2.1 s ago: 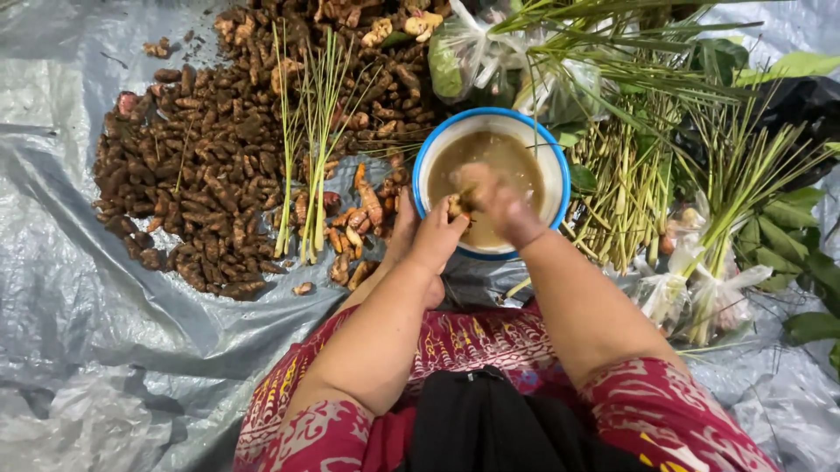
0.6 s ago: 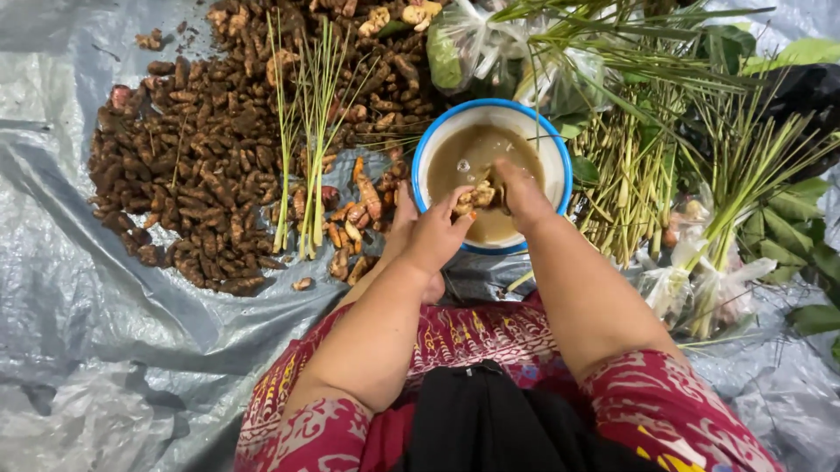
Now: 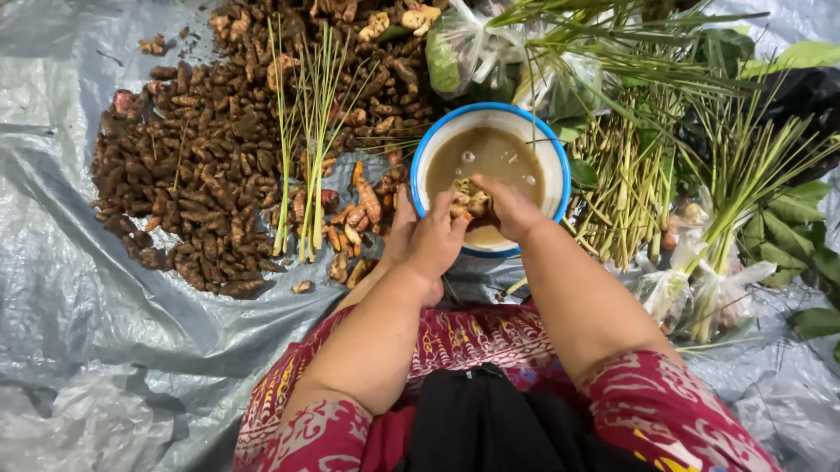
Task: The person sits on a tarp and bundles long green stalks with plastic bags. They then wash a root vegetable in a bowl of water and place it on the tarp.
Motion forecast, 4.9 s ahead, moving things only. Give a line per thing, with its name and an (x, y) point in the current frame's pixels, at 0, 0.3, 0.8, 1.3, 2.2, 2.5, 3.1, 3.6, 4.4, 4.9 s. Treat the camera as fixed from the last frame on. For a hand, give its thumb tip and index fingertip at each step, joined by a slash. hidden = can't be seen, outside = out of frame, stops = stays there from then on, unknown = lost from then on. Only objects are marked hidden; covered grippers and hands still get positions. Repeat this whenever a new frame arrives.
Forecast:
knobby pale ginger root: (467, 199) (442, 197) (459, 188) (456, 195) (459, 193) (461, 196) (456, 194) (448, 187) (477, 212) (485, 202)
small brownish scrubbing pad: (483, 203) (487, 197) (494, 187) (500, 182) (499, 191) hidden hidden hidden hidden hidden
left hand: (468, 221)/(458, 200) (447, 205)/(435, 190) (454, 204)/(438, 190) (452, 205)/(442, 189) (456, 206)/(445, 185) (453, 208)/(449, 186) (450, 208)/(439, 184) (435, 205)/(408, 183) (468, 207)/(475, 201) (492, 215)/(490, 220)
right hand: (473, 180)/(469, 179) (453, 200)/(449, 183) (506, 198)/(503, 191) (498, 184)/(495, 174) (500, 175)/(494, 182) (508, 159)/(500, 162) (502, 164)/(505, 157) (470, 203)/(454, 189) (486, 164)/(479, 159) (509, 155)/(500, 157)

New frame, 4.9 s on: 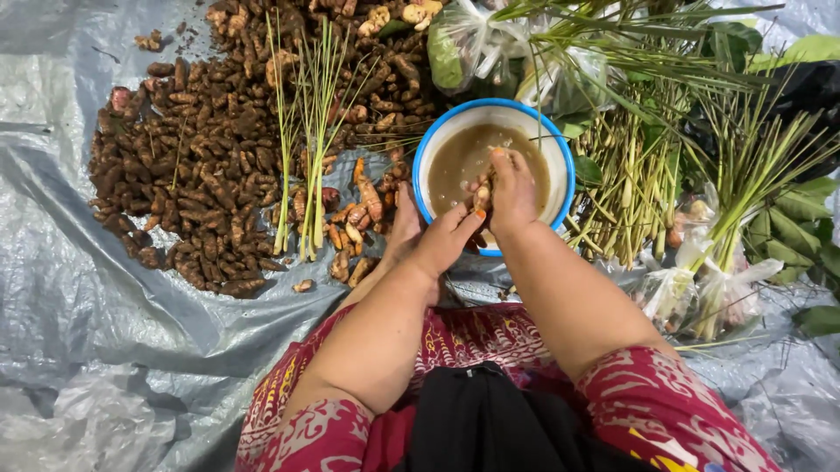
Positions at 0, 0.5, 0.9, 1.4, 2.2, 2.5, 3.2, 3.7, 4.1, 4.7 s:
knobby pale ginger root: (480, 198) (450, 215) (438, 212) (439, 215) (467, 197) (447, 190) (488, 211) (467, 200) (473, 205) (488, 208)
left hand: (487, 211)/(485, 215) (469, 235)/(465, 221) (445, 213)/(436, 196) (458, 219)/(458, 207) (481, 232)/(481, 227) (463, 213)/(448, 177) (490, 236)/(482, 217) (477, 221)/(470, 203) (483, 223)/(478, 205) (477, 236)/(475, 207)
right hand: (504, 150)/(496, 153) (448, 178)/(445, 181) (439, 199)/(428, 188) (437, 194)/(434, 193) (479, 161)/(471, 166) (447, 177)/(440, 160) (498, 154)/(491, 164) (479, 168)/(472, 170) (491, 160)/(483, 169) (481, 163)/(479, 169)

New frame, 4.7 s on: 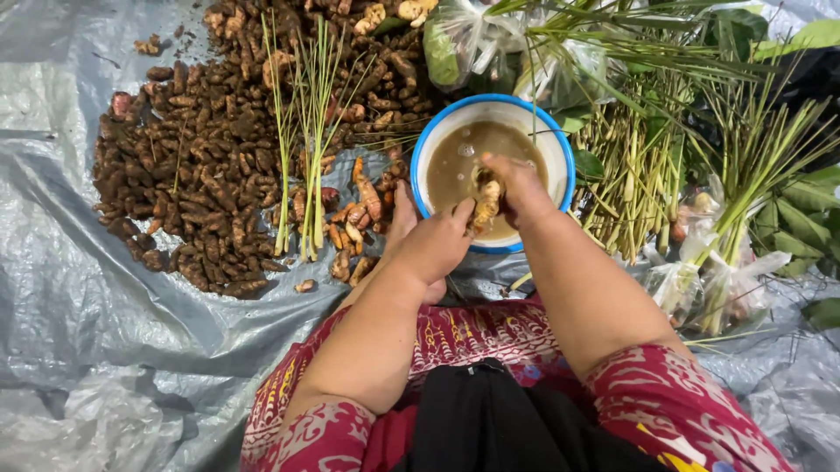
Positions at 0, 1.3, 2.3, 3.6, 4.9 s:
knobby pale ginger root: (486, 206) (442, 197) (453, 203) (456, 197) (451, 185)
small brownish scrubbing pad: (482, 177) (466, 171) hidden (464, 171) hidden
left hand: (474, 234)/(473, 205) (470, 210)/(448, 182) (466, 220)/(454, 201) (471, 217)/(456, 184) (451, 204)/(438, 173)
right hand: (477, 160)/(477, 167) (458, 178)/(457, 169) (463, 177)/(458, 184) (472, 166)/(467, 162) (493, 186)/(491, 173)

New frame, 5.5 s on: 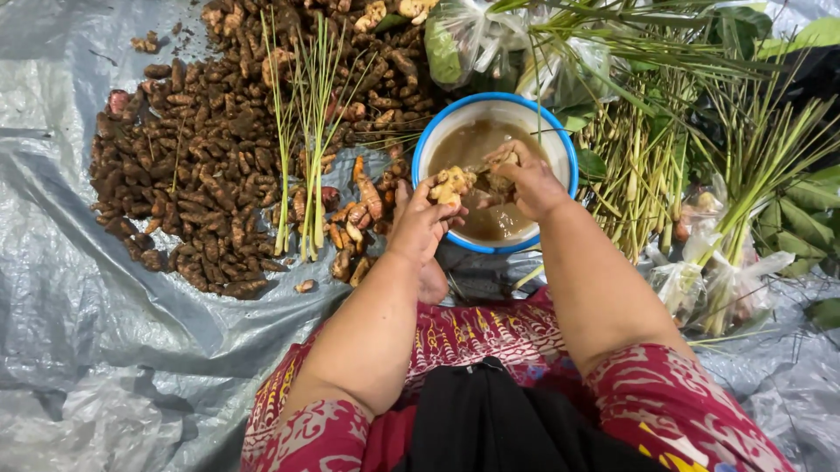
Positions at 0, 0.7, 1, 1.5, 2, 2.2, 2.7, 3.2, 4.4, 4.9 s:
knobby pale ginger root: (450, 185) (456, 189) (455, 190) (466, 211) (483, 201) (467, 192) (482, 193) (462, 192) (449, 189) (450, 195)
small brownish scrubbing pad: (499, 177) hidden hidden hidden hidden (500, 165) hidden hidden (481, 147) (463, 184)
left hand: (454, 207)/(443, 178) (460, 208)/(450, 179) (459, 210)/(446, 178) (480, 223)/(468, 194) (470, 223)/(487, 190) (472, 211)/(445, 169) (479, 208)/(468, 184) (462, 203)/(450, 182) (455, 201)/(435, 175) (462, 217)/(425, 178)
right hand: (485, 165)/(489, 153) (498, 152)/(503, 174) (493, 149)/(501, 175) (472, 163)/(473, 172) (475, 169)/(474, 169) (486, 154)/(485, 153) (503, 139)/(499, 165) (502, 143)/(491, 163) (483, 162)/(480, 135) (452, 181)/(447, 163)

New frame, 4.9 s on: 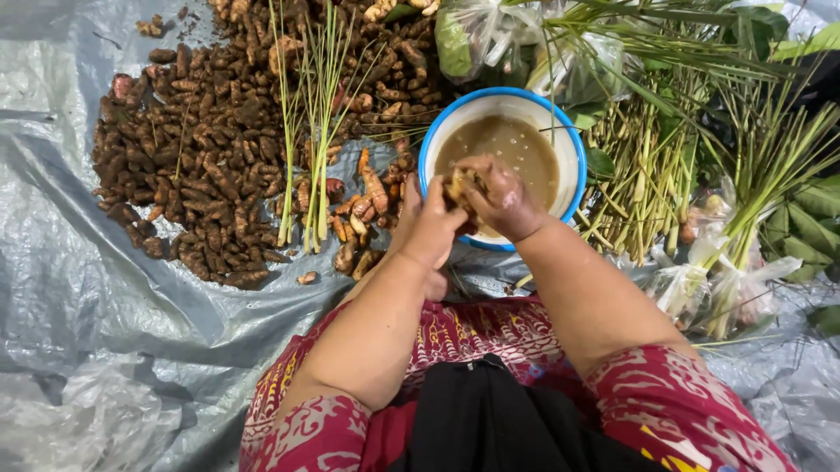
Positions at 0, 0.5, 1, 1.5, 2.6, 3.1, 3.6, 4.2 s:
knobby pale ginger root: (455, 193) (476, 187) (458, 194) (478, 189) (344, 174) hidden hidden hidden
small brownish scrubbing pad: (470, 182) (505, 173) (491, 175) (515, 167) (512, 158) (512, 157) (514, 154) (506, 160)
left hand: (467, 215)/(431, 175) (474, 208)/(469, 185) (455, 185)/(411, 175) (463, 196)/(461, 183) (354, 184)/(349, 178) (353, 184)/(356, 188) (386, 179)/(391, 169) (403, 174)/(399, 159)
right hand: (459, 178)/(454, 160) (490, 154)/(482, 149) (472, 172)/(474, 148) (519, 141)/(518, 132) (499, 152)/(496, 150) (499, 152)/(496, 149) (503, 156)/(501, 144) (493, 163)/(488, 156)

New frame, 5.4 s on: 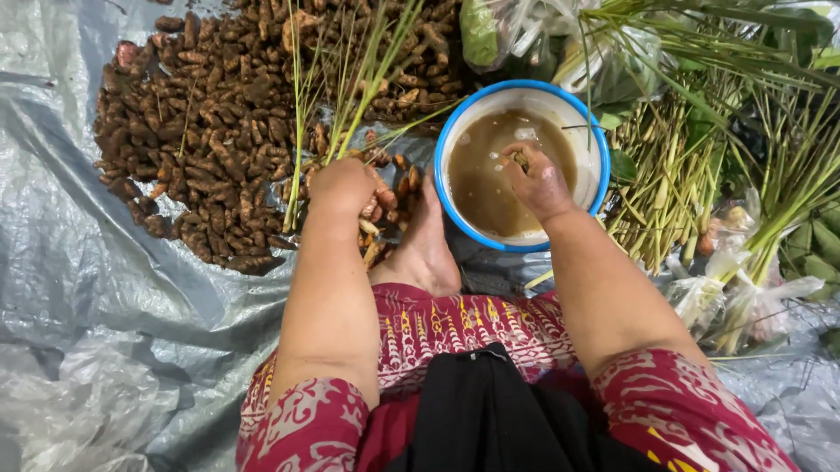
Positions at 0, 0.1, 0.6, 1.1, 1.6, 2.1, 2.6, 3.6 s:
small bunch of lemongrass stalks: (345, 132) (342, 133) (331, 129) (334, 131) (337, 109) (332, 129) stops
small brown root piece: hidden hidden hidden hidden hidden hidden (400, 101) (485, 180)
left hand: (375, 172)/(366, 186) (390, 167)/(385, 176) (389, 163)/(384, 131) (406, 151)/(389, 122) (353, 127)/(352, 119) (368, 130)/(378, 121) (365, 147)/(364, 137) (485, 179)/(491, 156)
right hand: (507, 162)/(503, 153) (505, 161)/(501, 153) (506, 158)/(505, 149) (505, 160)/(503, 151) (504, 159)/(500, 151) (496, 141)/(494, 137) (392, 99)/(402, 77) (535, 172)/(535, 157)

